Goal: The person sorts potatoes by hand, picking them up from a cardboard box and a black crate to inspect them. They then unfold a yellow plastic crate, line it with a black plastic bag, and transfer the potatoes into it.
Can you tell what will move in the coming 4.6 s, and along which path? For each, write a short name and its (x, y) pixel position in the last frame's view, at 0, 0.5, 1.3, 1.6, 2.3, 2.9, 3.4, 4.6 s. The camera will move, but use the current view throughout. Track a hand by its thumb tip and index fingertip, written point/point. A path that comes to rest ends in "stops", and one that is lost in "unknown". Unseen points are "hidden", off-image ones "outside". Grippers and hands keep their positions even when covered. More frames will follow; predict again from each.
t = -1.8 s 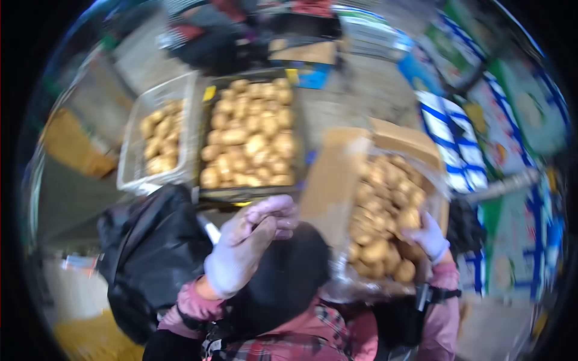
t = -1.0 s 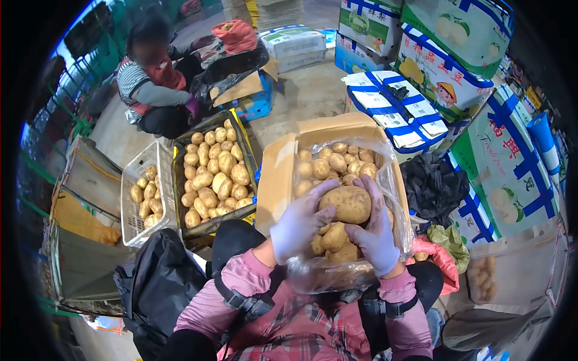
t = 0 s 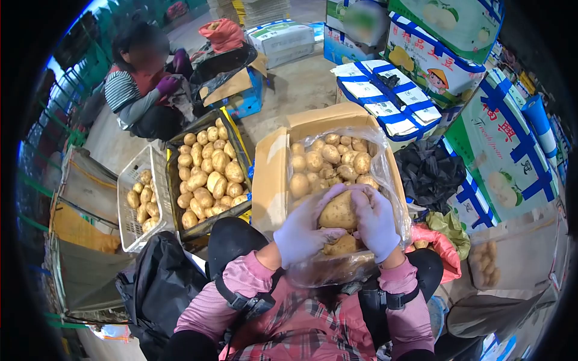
large potato: (340, 211) (238, 178) (201, 196) stops
large potato: hidden hidden (358, 203) (363, 208) (329, 198) (339, 184) (326, 189) (205, 168)
left hand: (337, 233)/(338, 186) (219, 205)/(215, 166) (197, 201)/(191, 193) (200, 150)/(213, 132) (303, 187)/(311, 174) (337, 205)/(328, 162) (307, 168)/(322, 170) (216, 177)/(246, 146)
right hand: (349, 200)/(349, 193) (340, 210)/(335, 207) (385, 163)/(380, 166) (354, 193)/(357, 190) (335, 217)/(344, 170) (370, 179)/(366, 162) (337, 206)/(349, 172) (327, 210)/(321, 206)

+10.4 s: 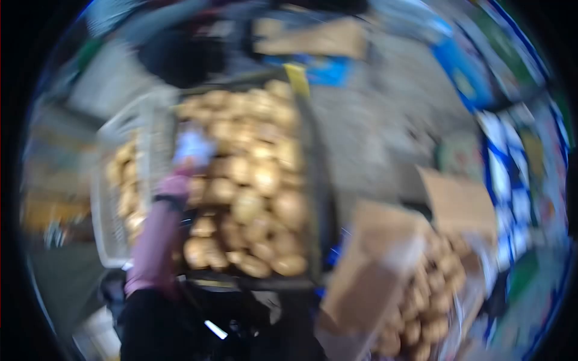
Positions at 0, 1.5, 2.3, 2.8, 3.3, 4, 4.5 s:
large potato: hidden outside outside outside outside (206, 174) (224, 145)
left hand: (206, 147)/(203, 147) outside outside outside outside (214, 182)/(196, 153) (227, 158)/(229, 132)
right hand: outside/(372, 355) outside outside outside outside outside outside/(368, 358)

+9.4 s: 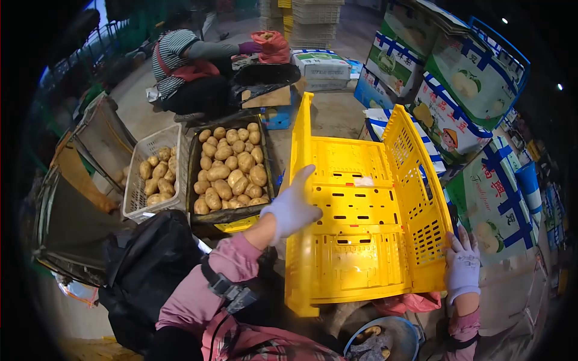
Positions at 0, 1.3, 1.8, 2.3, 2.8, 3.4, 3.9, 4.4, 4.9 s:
yellow folding plastic crate: (363, 212) (352, 201) (365, 196) (365, 193) (363, 176) (359, 183) (350, 194) (362, 189) (366, 193)
black liner bag: hidden hidden hidden hidden outside outside (139, 353) outside outside
left hand: (315, 215)/(309, 171) (290, 214)/(288, 172) (303, 205)/(292, 180) (298, 199)/(294, 187) (310, 197)/(296, 176) (191, 273)/(193, 253) (145, 345)/(144, 343) (113, 336)/(114, 339) unknown
right hand: (450, 260)/(446, 246) (340, 100)/(346, 87) (332, 219)/(343, 222) (368, 300)/(380, 300) (394, 281)/(395, 261) (368, 298)/(368, 278) (344, 300)/(347, 278) (355, 290)/(354, 271) (76, 262)/(73, 255)

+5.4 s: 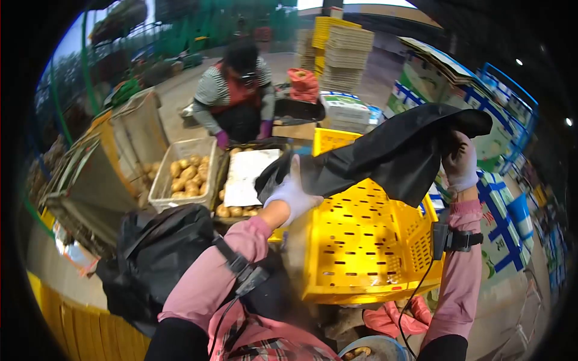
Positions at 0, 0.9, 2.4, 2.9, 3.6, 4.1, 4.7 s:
black liner bag: (388, 153) (370, 204) stops
black crate liner: hidden (246, 215) (249, 229) (259, 222) (257, 216) (256, 214) (251, 202)
left hand: (316, 196)/(293, 155) (231, 194)/(234, 194) (210, 218)/(210, 213) (236, 210)/(240, 194) (243, 203)/(245, 202) (256, 207)/(255, 211) (224, 189)/(226, 190)
right hand: (446, 142)/(445, 131) (293, 153)/(292, 137) (281, 214)/(283, 219) (284, 201)/(280, 205) (244, 201)/(253, 207) (239, 186)/(241, 193) (249, 147)/(248, 152)

